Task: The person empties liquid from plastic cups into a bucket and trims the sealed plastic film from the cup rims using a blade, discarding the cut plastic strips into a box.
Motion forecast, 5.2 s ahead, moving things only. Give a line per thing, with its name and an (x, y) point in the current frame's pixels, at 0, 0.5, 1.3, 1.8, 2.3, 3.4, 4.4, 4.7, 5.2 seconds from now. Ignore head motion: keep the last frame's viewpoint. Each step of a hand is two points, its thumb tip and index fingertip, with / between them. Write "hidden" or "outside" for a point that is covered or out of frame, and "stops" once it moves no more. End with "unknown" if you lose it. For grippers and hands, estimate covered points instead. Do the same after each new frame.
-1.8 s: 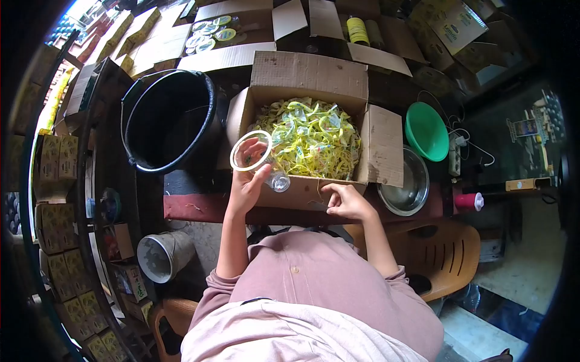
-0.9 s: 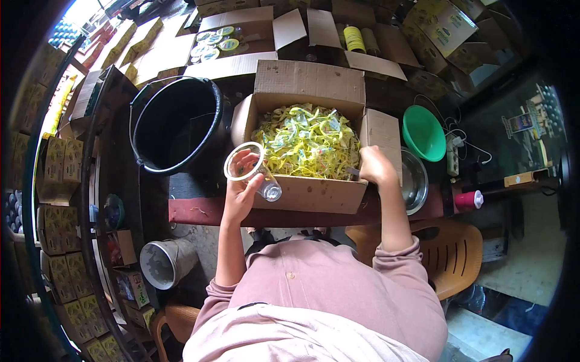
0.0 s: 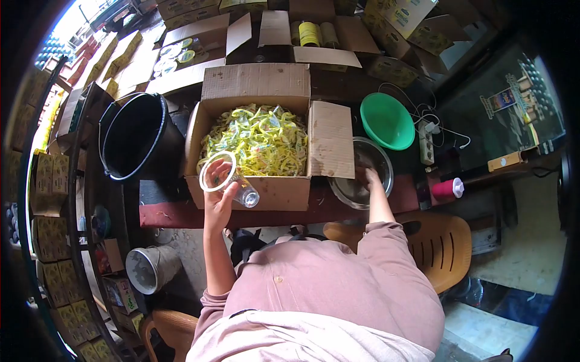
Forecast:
clear empty plastic cup: (230, 182) (245, 184) (193, 154) (146, 146) (138, 139) (154, 110) (253, 33) (260, 56) (257, 62)
flat metal blade: (359, 172) (371, 164) hidden hidden hidden hidden hidden hidden hidden
left hand: (236, 183)/(219, 160) (247, 183)/(231, 161) (192, 155)/(183, 126) (127, 143)/(143, 125) (132, 144)/(136, 128) (138, 120)/(153, 105) (123, 141)/(116, 140) (126, 140)/(121, 140) (126, 140)/(123, 141)
right hand: (359, 168)/(358, 164) (372, 171)/(375, 160) (347, 167)/(343, 163) (343, 157)/(341, 154) (346, 158)/(346, 156) (219, 112)/(228, 79) (260, 36)/(269, 26) (259, 63)/(260, 53) (262, 42)/(270, 20)

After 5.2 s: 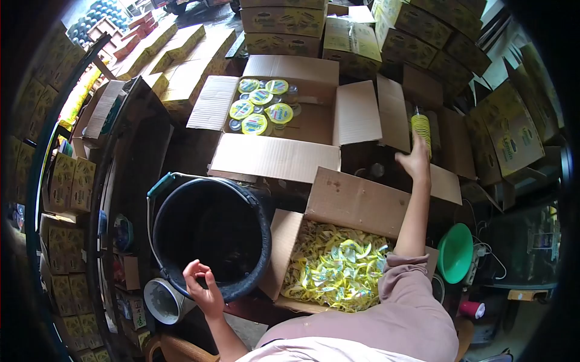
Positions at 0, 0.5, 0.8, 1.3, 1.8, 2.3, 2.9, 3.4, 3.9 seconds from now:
flat metal blade: hidden hidden hidden hidden (400, 309) (418, 312) (440, 315) (216, 301) (191, 295)
yellow-rimmed lemon drink cup: (280, 113) (278, 112) (318, 124) (344, 345) (235, 341) (193, 271) (193, 270) (203, 279) (204, 277)
left hand: (207, 271)/(198, 262) (205, 274)/(194, 266) (211, 275)/(193, 266) (344, 344)/(347, 330) (242, 343)/(223, 319) (206, 267)/(199, 257) (216, 278)/(201, 264) (224, 287)/(210, 271) (225, 285)/(208, 266)
right hand: (396, 156)/(413, 128) (275, 124)/(288, 95) (312, 138)/(333, 93) outside/(372, 338) (407, 312)/(410, 308) (417, 297)/(417, 293) (436, 319)/(437, 319) (240, 309)/(222, 307) (215, 299)/(190, 299)

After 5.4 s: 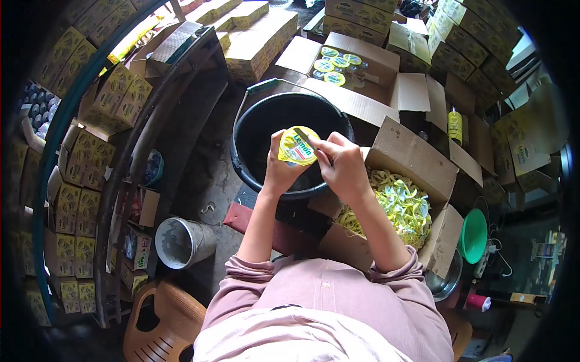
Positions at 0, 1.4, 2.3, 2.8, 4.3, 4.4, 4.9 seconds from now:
flat metal blade: (307, 140) (312, 155) (363, 199) (376, 208) (439, 264) stops
yellow-rimmed lemon drink cup: (298, 148) (300, 149) (279, 153) (276, 148) (269, 132) (271, 133) (279, 131)
left hand: (315, 158)/(292, 134) (310, 157)/(289, 133) (289, 164)/(296, 139) (283, 157)/(293, 139) (274, 155)/(277, 132) (275, 157)/(278, 135) (278, 148)/(286, 137)
right hand: (320, 153)/(311, 137) (328, 165)/(317, 158) (369, 212)/(367, 197) (381, 221)/(381, 207) (438, 275)/(445, 263) stops

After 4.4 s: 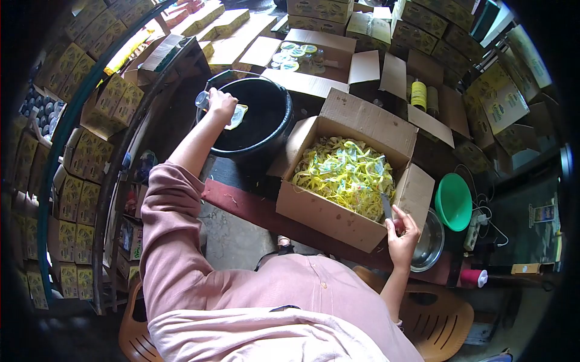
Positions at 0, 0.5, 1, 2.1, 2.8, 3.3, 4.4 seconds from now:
flat metal blade: (387, 208) (388, 208) (389, 211) (398, 212) (417, 201) (419, 184) (399, 133)
yellow-rimmed lemon drink cup: (221, 108) (227, 106) (226, 108) (229, 128) (233, 138) (236, 129) (372, 139)
left hand: (225, 126)/(227, 109) (227, 119)/(234, 110) (227, 122)/(231, 114) (246, 133)/(225, 126) (244, 144)/(226, 135) (243, 136)/(228, 133) (369, 161)/(368, 117)
right hand: (389, 221)/(394, 207) (390, 221)/(396, 207) (391, 225)/(396, 211) (398, 225)/(405, 213) (412, 215)/(421, 204) (416, 194)/(421, 185) (412, 142)/(411, 137)

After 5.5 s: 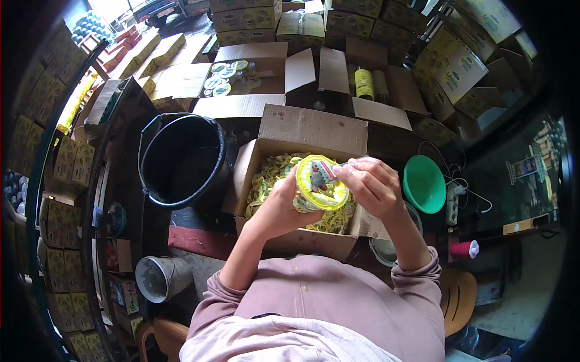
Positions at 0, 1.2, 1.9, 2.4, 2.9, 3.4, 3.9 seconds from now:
flat metal blade: (337, 172) (353, 164) (340, 181) (342, 179) (341, 178) (335, 194) (335, 197)
yellow-rimmed lemon drink cup: (319, 186) (326, 186) (323, 202) (319, 208) (320, 192) (325, 213) (321, 223)
left hand: (320, 213)/(313, 168) (322, 211)/(322, 166) (327, 227)/(333, 198) (315, 238)/(335, 208) (327, 215)/(323, 178) (324, 241)/(336, 224) (313, 248)/(340, 232)
right hand: (343, 181)/(336, 171) (349, 176)/(348, 155) (345, 185)/(340, 169) (344, 185)/(340, 167) (345, 181)/(341, 162) (345, 194)/(341, 178) (341, 202)/(338, 187)

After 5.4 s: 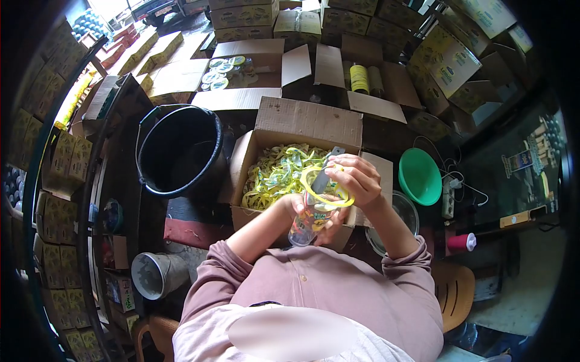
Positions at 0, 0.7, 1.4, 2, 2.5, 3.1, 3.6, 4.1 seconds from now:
flat metal blade: (326, 173) (339, 159) (354, 147) (359, 158) (329, 156) (312, 183) (319, 168) (350, 181)
yellow-rimmed lemon drink cup: (317, 205) (327, 180) (323, 190) (310, 183) (290, 175) (302, 183) (294, 190) (297, 173)
yellow plastic film strip: (341, 190) (340, 176) (350, 173) (355, 156) (326, 165) hidden hidden hidden
left hand: (304, 216)/(343, 215) (332, 210)/(332, 172) (328, 222)/(339, 195) (309, 218)/(319, 185) (297, 205)/(300, 177) (302, 211)/(309, 186) (303, 210)/(309, 188) (300, 197)/(303, 166)
right hand: (331, 180)/(330, 169) (345, 167)/(344, 159) (369, 146)/(367, 143) (379, 162)/(369, 137) (362, 170)/(334, 147) (330, 180)/(311, 156) (334, 168)/(321, 137) (365, 180)/(354, 160)

